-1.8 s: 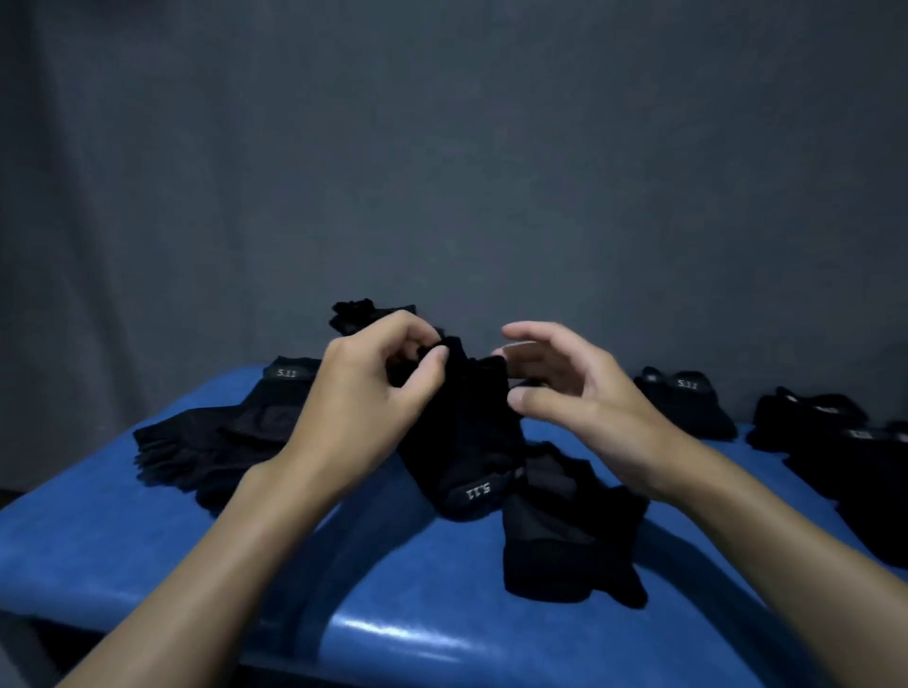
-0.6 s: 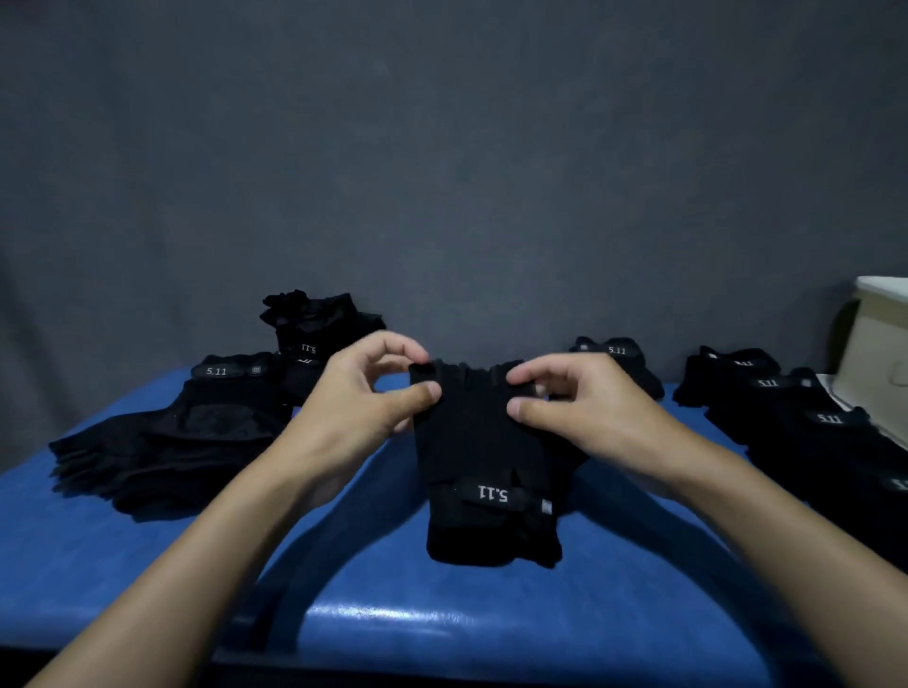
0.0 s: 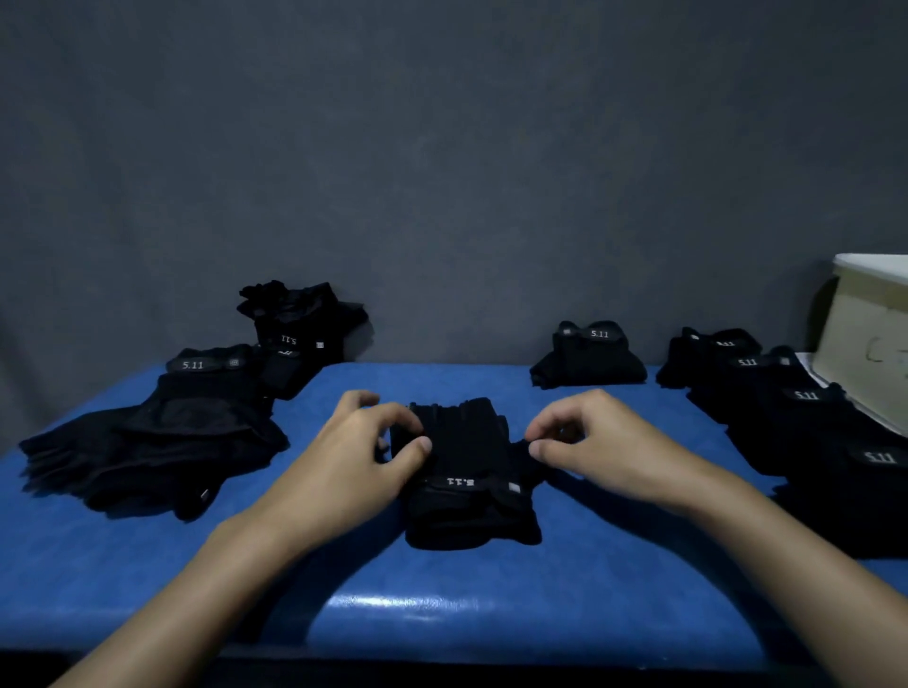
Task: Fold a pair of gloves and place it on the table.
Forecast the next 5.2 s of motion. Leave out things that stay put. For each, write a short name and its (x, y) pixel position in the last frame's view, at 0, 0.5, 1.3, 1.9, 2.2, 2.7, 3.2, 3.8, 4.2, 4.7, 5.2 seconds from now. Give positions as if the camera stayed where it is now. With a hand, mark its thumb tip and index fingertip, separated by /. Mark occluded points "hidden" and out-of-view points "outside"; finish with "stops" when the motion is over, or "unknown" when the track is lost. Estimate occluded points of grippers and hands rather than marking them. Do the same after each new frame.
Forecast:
black fingerless glove: (468, 454) (472, 456) (472, 458) (474, 457) (470, 457) (474, 454) (471, 448) (478, 451) (475, 436) (472, 430) (473, 438)
black fingerless glove: (471, 531) (471, 531) (471, 531) (471, 531) (471, 531) (466, 530) (468, 529) (477, 493) (470, 467) (466, 452) (473, 451)
left hand: (430, 437)/(429, 435) (444, 445)/(440, 418) (438, 439)/(443, 415) (434, 450)/(444, 418) (441, 480)/(449, 429) (442, 501)/(458, 448) (432, 550)/(458, 455) (439, 507)/(458, 464) (438, 439)/(426, 459) (426, 429)/(420, 401) (444, 462)/(437, 420)
right hand: (529, 444)/(524, 444) (538, 439)/(540, 442) (501, 444)/(487, 420) (509, 452)/(495, 419) (494, 471)/(483, 429) (518, 514)/(500, 479) (522, 541)/(491, 482) (524, 458)/(522, 481) (513, 461)/(515, 460) (499, 407)/(511, 438) (497, 405)/(511, 389)

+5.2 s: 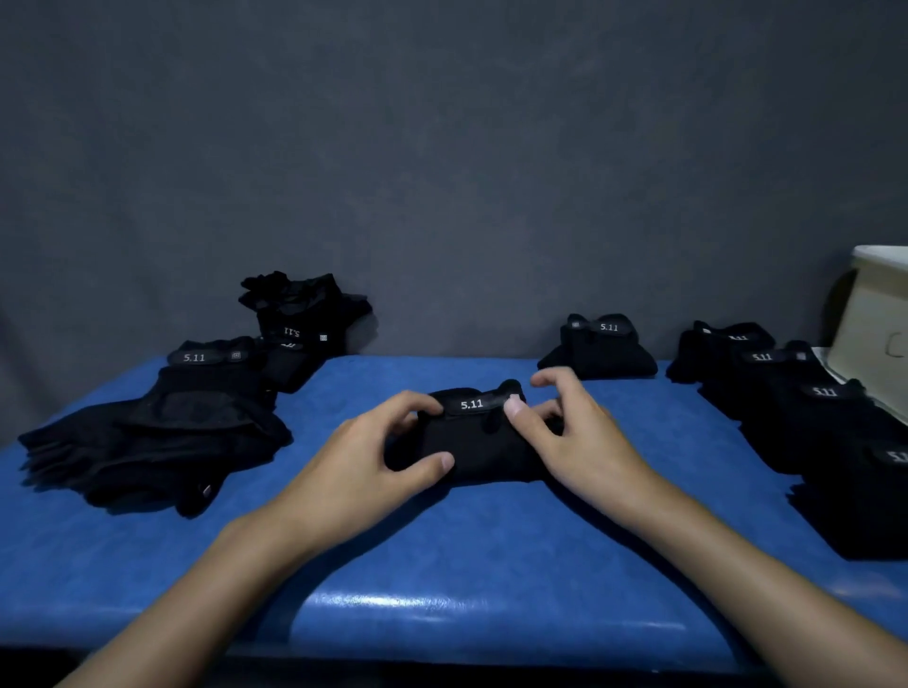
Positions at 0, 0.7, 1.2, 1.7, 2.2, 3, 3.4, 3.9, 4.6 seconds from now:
black fingerless glove: (480, 433) (563, 427) (593, 400) (597, 391) (593, 387) (635, 385) stops
black fingerless glove: (482, 448) (577, 435) (610, 405) (614, 396) (611, 393) hidden hidden hidden hidden
black fingerless glove: (191, 418) (191, 418) (191, 418) (191, 418) (191, 418) (191, 418) (201, 412) (198, 365) (384, 351)
black fingerless glove: hidden hidden hidden hidden hidden hidden (125, 462) (125, 462) (283, 486)
left hand: (452, 459)/(444, 416) (555, 440)/(541, 396) (605, 412)/(588, 372) (602, 406)/(587, 362) (596, 401)/(586, 356) (247, 385)/(248, 366) (175, 403)/(176, 382) (169, 370)/(176, 346) (352, 337)/(348, 303)
right hand: (506, 400)/(520, 384) (599, 451)/(598, 379) (632, 431)/(630, 395) (637, 426)/(636, 387) (635, 423)/(631, 379) (338, 399)/(329, 375) (221, 411)/(227, 386) (232, 365)/(225, 351) (417, 325)/(417, 294)

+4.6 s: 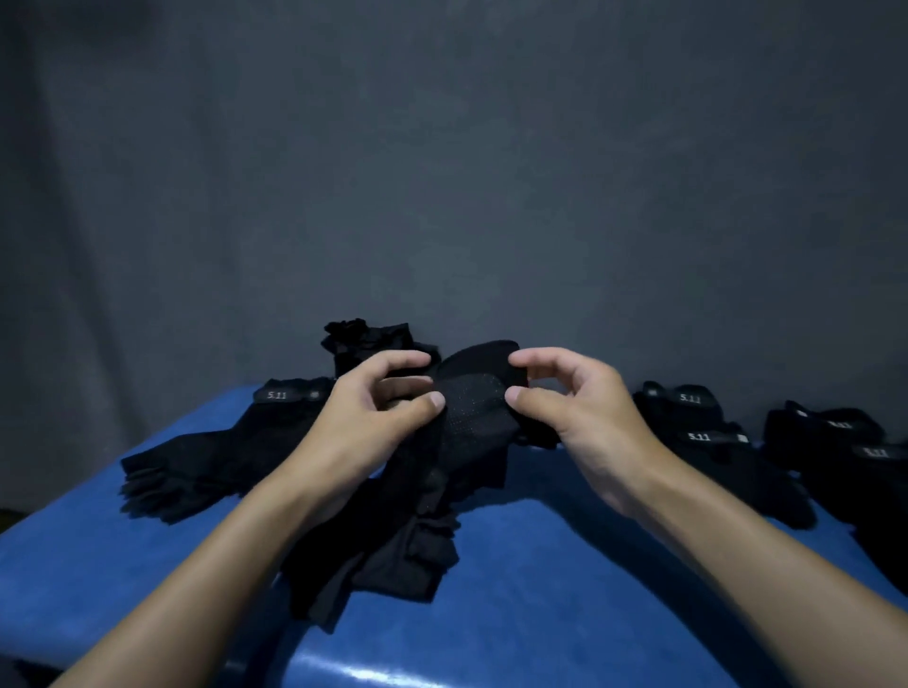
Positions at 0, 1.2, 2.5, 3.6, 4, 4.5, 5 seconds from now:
black fingerless glove: (471, 414) (552, 501) (554, 516) (556, 538) (555, 528) (552, 573) (552, 573)
black fingerless glove: (376, 553) (369, 486) (369, 486) (369, 486) (369, 486) (386, 497) (344, 470)
left hand: (439, 396)/(435, 361) (534, 407)/(544, 401) (507, 525)/(514, 500) (548, 499)/(540, 474) (554, 531)/(538, 465) (406, 533)/(396, 492) (351, 443)/(345, 468)
right hand: (505, 391)/(507, 360) (567, 417)/(563, 374) (601, 525)/(572, 484) (548, 536)/(551, 477) (556, 562)/(559, 476) (452, 519)/(441, 469) (380, 460)/(385, 463)

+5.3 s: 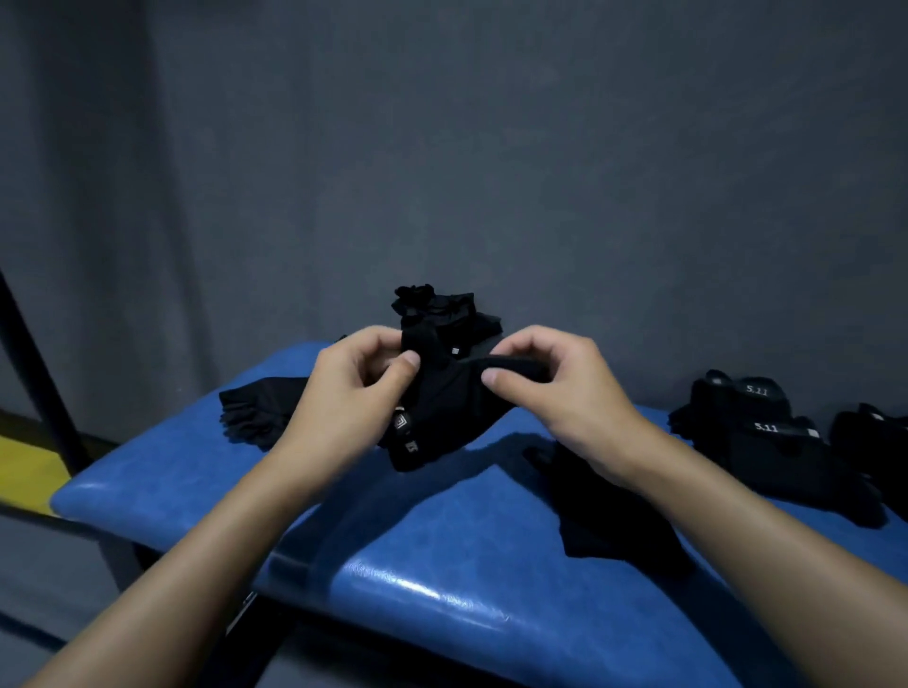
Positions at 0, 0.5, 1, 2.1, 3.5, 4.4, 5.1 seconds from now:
black fingerless glove: (447, 400) (506, 456) (567, 404) (633, 488) (637, 491) (629, 489) (639, 488)
left hand: (416, 352)/(430, 356) (509, 396)/(508, 398) (538, 349)/(540, 375) (591, 447)/(595, 440) (598, 453)/(598, 465) (546, 487)/(567, 466) (592, 446)/(601, 430)
right hand: (482, 375)/(489, 370) (508, 383)/(504, 365) (606, 418)/(633, 370) (639, 464)/(643, 449) (658, 488)/(654, 471) (641, 560)/(619, 503) (649, 510)/(630, 500)

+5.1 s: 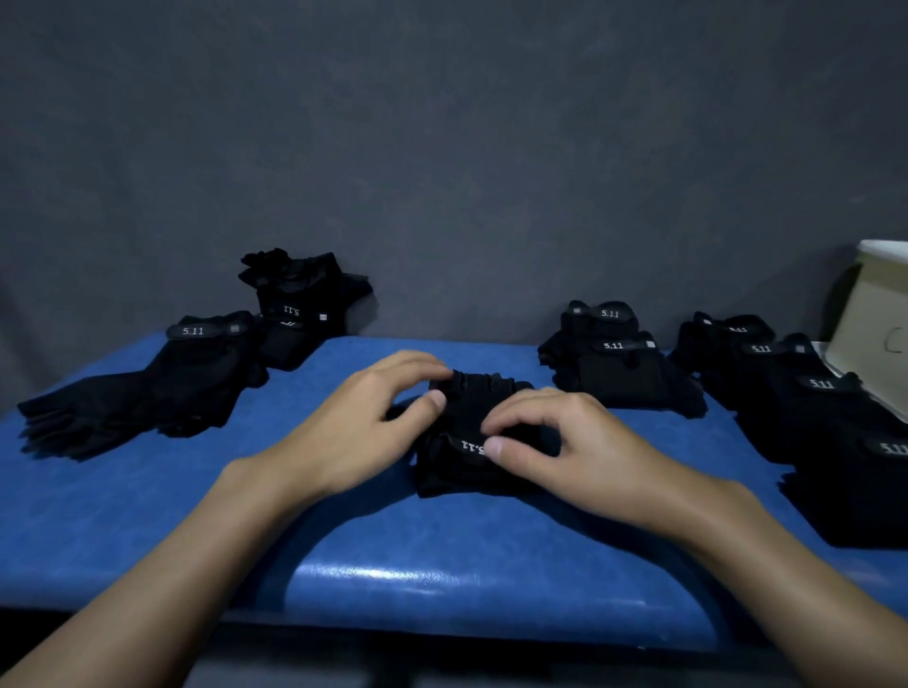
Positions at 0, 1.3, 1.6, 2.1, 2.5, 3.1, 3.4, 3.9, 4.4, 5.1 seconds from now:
black fingerless glove: (461, 482) (473, 484) (482, 481) (479, 468) (483, 438) (476, 424) (472, 423) (505, 437) (629, 450) (637, 433)
black fingerless glove: (468, 423) (477, 424) (478, 423) (477, 416) (480, 410) (476, 409) (471, 411) (502, 427) (622, 440) (631, 424)
left hand: (439, 390)/(454, 374) (445, 431)/(457, 392) (443, 475)/(462, 432) (439, 515)/(465, 393) (443, 432)/(451, 396) (438, 397)/(431, 372) (443, 413)/(438, 368) (474, 439)/(467, 391) (607, 468)/(595, 390) (628, 447)/(616, 374)
right hand: (484, 441)/(477, 436) (509, 494)/(489, 453) (519, 486)/(489, 451) (517, 444)/(506, 452) (517, 400)/(498, 404) (497, 383)/(515, 413) (490, 382)/(509, 402) (512, 460)/(509, 386) (647, 475)/(642, 393) (663, 438)/(666, 376)

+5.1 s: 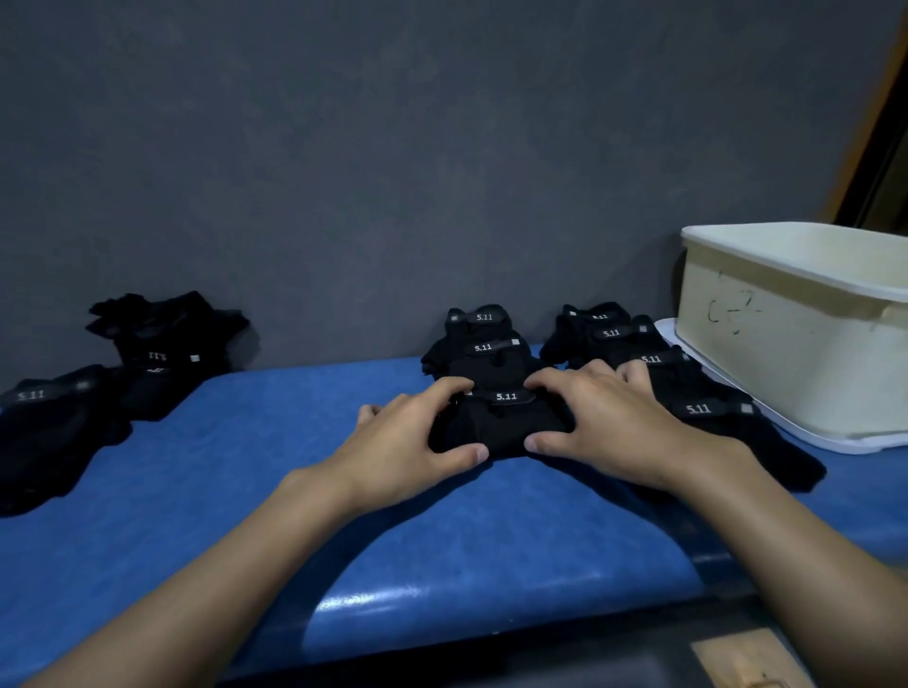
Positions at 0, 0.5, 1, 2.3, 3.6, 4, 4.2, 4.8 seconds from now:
black fingerless glove: (504, 428) (468, 437) (521, 417) stops
black fingerless glove: (504, 420) (468, 428) (519, 412) stops
black fingerless glove: (165, 323) (165, 323) (165, 323) (188, 307) (236, 380) (233, 383) (267, 445) (259, 426)
left hand: (485, 445)/(474, 377) (436, 429)/(427, 371) (168, 375)/(179, 358) (118, 328)/(130, 286) (172, 348)/(159, 360) (160, 340)/(154, 369) (188, 388)/(194, 380) (214, 410)/(235, 441)
right hand: (513, 431)/(517, 372) (470, 412)/(468, 352) (207, 389)/(208, 357) (195, 287)/(153, 257) (240, 363)/(230, 329) (248, 408)/(235, 342) (267, 436)/(269, 396) (211, 482)/(224, 487)

